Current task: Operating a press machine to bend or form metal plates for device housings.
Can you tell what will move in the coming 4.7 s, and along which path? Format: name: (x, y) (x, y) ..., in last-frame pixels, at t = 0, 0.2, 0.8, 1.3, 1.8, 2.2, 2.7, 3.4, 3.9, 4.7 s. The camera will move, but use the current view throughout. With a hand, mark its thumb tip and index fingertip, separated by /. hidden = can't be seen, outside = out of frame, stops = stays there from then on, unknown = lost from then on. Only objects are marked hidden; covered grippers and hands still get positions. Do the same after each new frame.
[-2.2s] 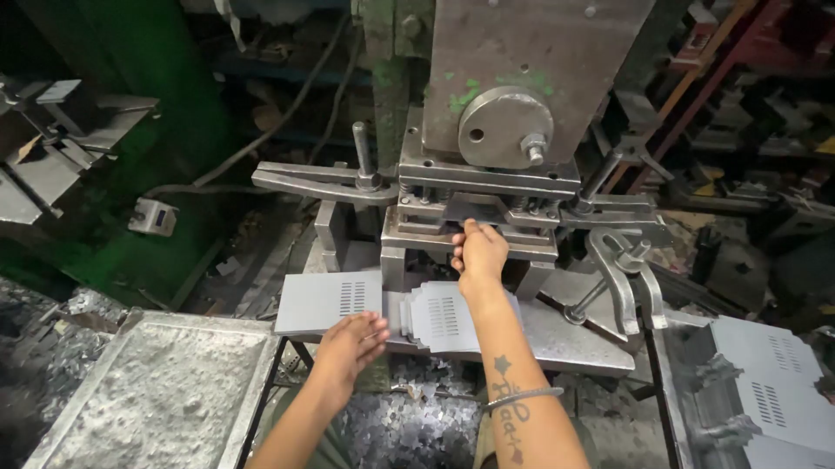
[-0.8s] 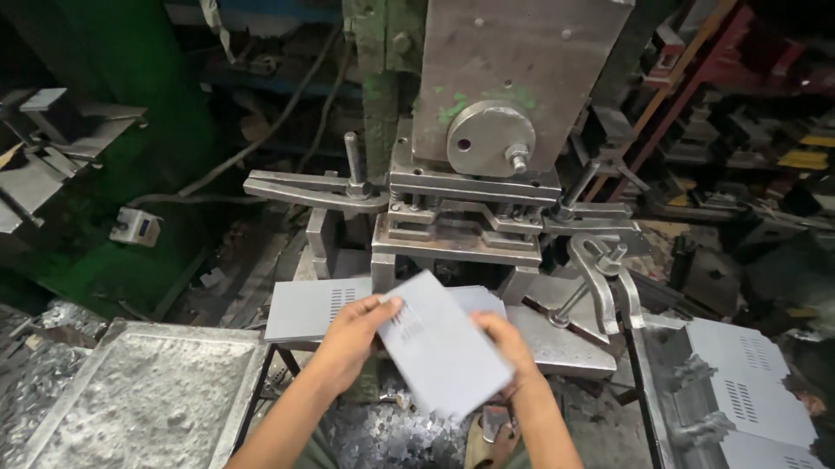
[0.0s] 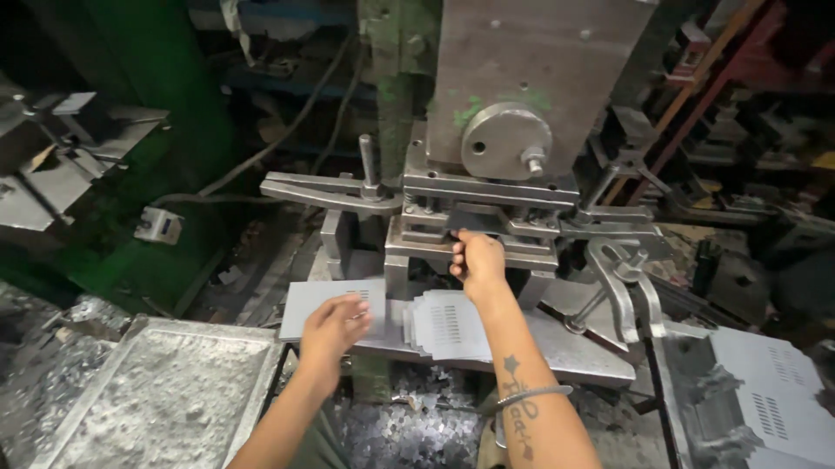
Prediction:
gray slotted metal plate: (476, 224) (475, 221) (474, 218) (477, 224) (466, 268) (451, 317) stops
gray slotted metal plate: (334, 302) (334, 302) (334, 302) (334, 302) (310, 326) (330, 300) (287, 326) (466, 246) (473, 219) (474, 219)
left hand: (349, 306)/(356, 299) (285, 318)/(285, 313) (284, 336)/(276, 340) (278, 323)/(279, 333) (267, 362)/(274, 366) (286, 335)/(300, 340) (229, 349)/(246, 351) (409, 250)/(421, 260) (349, 309)/(360, 305) (351, 329)/(364, 325)
right hand: (464, 233)/(457, 235) (466, 231)/(458, 231) (473, 230)/(467, 229) (475, 231)/(467, 232) (474, 305)/(473, 312) (471, 353)/(458, 373) (449, 362)/(436, 380) (459, 262)/(451, 266) (461, 228)/(454, 230) (466, 228)/(460, 232)

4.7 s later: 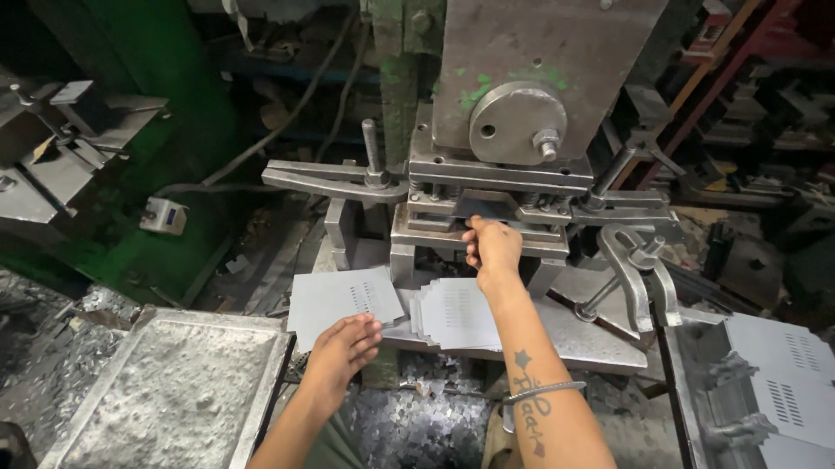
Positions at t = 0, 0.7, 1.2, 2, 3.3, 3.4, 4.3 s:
gray slotted metal plate: (485, 210) (477, 238) (486, 308) (486, 216) (483, 212) (482, 211) (469, 313)
gray slotted metal plate: (342, 302) (342, 302) (342, 302) (342, 302) (338, 311) (338, 309) (477, 243)
left hand: (360, 323)/(373, 319) (360, 314)/(375, 313) (415, 281)/(429, 292) (397, 302)/(409, 297) (287, 348)/(295, 344) (286, 349)/(293, 347) (424, 267)/(429, 265)
right hand: (478, 219)/(471, 223) (494, 251)/(489, 264) (533, 299)/(523, 312) (470, 227)/(463, 223) (486, 218)/(483, 218) (484, 218)/(479, 217) (481, 262)/(475, 274)

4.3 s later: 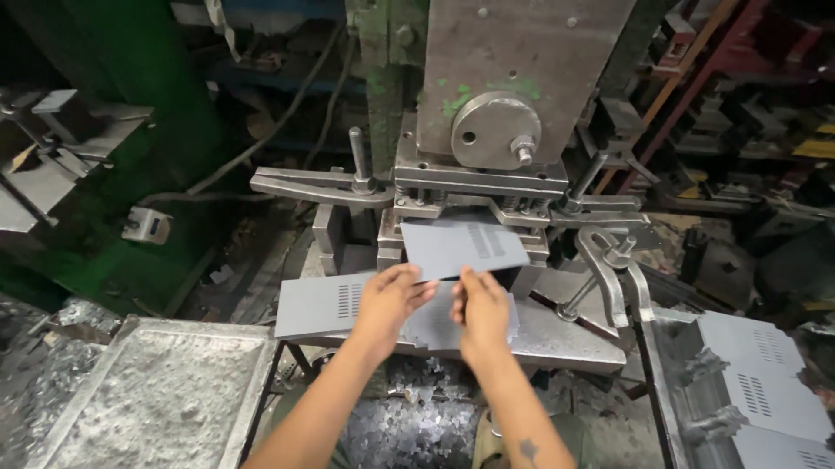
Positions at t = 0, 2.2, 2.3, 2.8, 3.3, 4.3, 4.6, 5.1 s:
gray slotted metal plate: (463, 248) (474, 211) (472, 209) (474, 217) (458, 356) (459, 237) (469, 218) (476, 213)
left hand: (412, 271)/(417, 270) (506, 457)/(488, 458) (480, 447)/(462, 448) (389, 416)/(394, 411) (391, 301)/(411, 316) (409, 240)/(425, 250) (377, 314)/(384, 307) (275, 296)/(272, 287)
right hand: (468, 266)/(462, 278) (471, 223)/(463, 226) (470, 221)/(462, 223) (470, 230)/(466, 226) (494, 334)/(475, 321) (463, 254)/(452, 259) (458, 230)/(451, 229) (475, 224)/(466, 225)

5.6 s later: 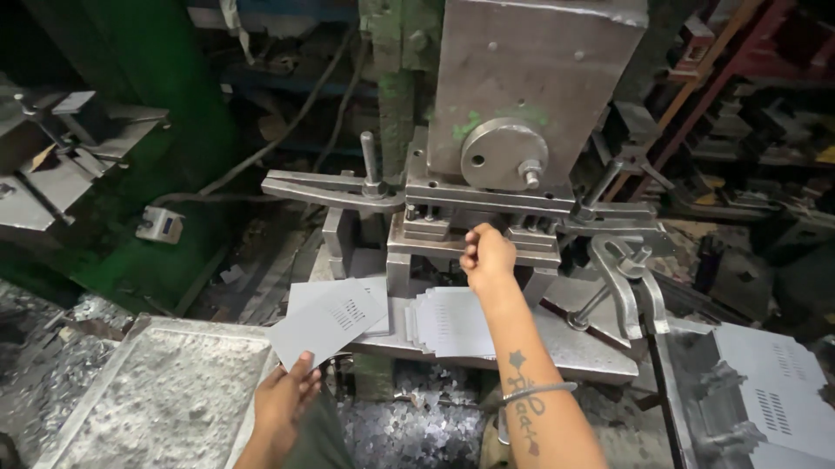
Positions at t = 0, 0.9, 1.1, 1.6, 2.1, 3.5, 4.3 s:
gray slotted metal plate: (480, 224) (458, 327) stops
gray slotted metal plate: (326, 324) (461, 282) (475, 252) (484, 220) (479, 220) (474, 330) (485, 222)
left hand: (303, 358)/(307, 364) (400, 295)/(411, 290) (416, 256)/(424, 263) (371, 292)/(375, 295) (357, 297)/(362, 300) (414, 296)/(418, 303) (369, 295)/(371, 295)
right hand: (480, 230)/(476, 233) (474, 331)/(464, 330) (472, 269)/(463, 284) (469, 229)/(464, 233) (478, 230)/(471, 234) (525, 308)/(507, 316) (466, 234)/(463, 233)

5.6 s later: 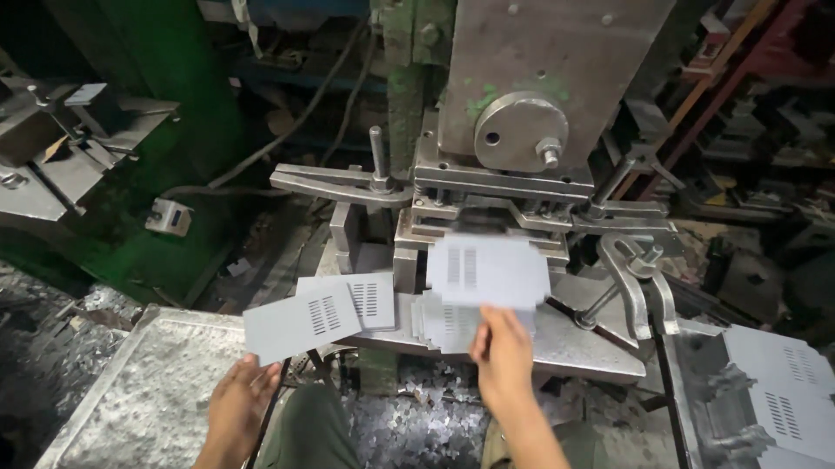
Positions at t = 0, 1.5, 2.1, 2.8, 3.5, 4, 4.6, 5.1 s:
gray slotted metal plate: (488, 271) (471, 321) (471, 321) (471, 321) (471, 321) (471, 321) (471, 321) hidden
gray slotted metal plate: (301, 323) (489, 215) (478, 230) (485, 267) (495, 220) (489, 222) (487, 256) (485, 319)
left hand: (249, 363)/(256, 359) (384, 308)/(394, 312) (374, 307)/(386, 306) (418, 262)/(427, 265) (381, 276)/(390, 279) (381, 291)/(386, 292) (368, 318)/(375, 315) (408, 312)/(413, 310)
right hand: (488, 311)/(482, 310) (482, 226)/(476, 228) (489, 234)/(487, 239) (494, 321)/(484, 298) (484, 229)/(475, 231) (487, 230)/(485, 232) (495, 283)/(496, 287) (528, 341)/(518, 350)

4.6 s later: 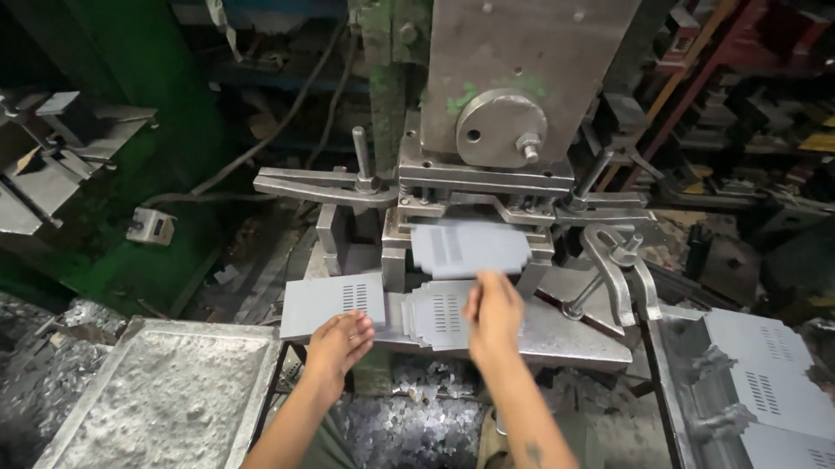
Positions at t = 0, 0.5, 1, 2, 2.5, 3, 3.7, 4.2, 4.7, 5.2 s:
gray slotted metal plate: (471, 249) (472, 312) hidden hidden hidden hidden hidden hidden hidden hidden
stack of notched gray metal plates: (451, 319) (451, 319) (455, 312) (450, 303) (466, 293) (481, 290) (478, 295) (494, 400) outside outside
left hand: (356, 318)/(364, 314) (397, 310)/(402, 308) (409, 304)/(395, 308) (413, 309)/(409, 285) (435, 303)/(424, 271) (441, 296)/(419, 255) (431, 303)/(437, 284) (437, 397)/(437, 397) outside outside
right hand: (480, 276)/(481, 280) (515, 331)/(506, 340) (481, 321)/(500, 310) (490, 309)/(499, 288) (492, 310)/(501, 284) (494, 305)/(516, 276) (490, 312)/(498, 299) (529, 369)/(522, 340) outside outside

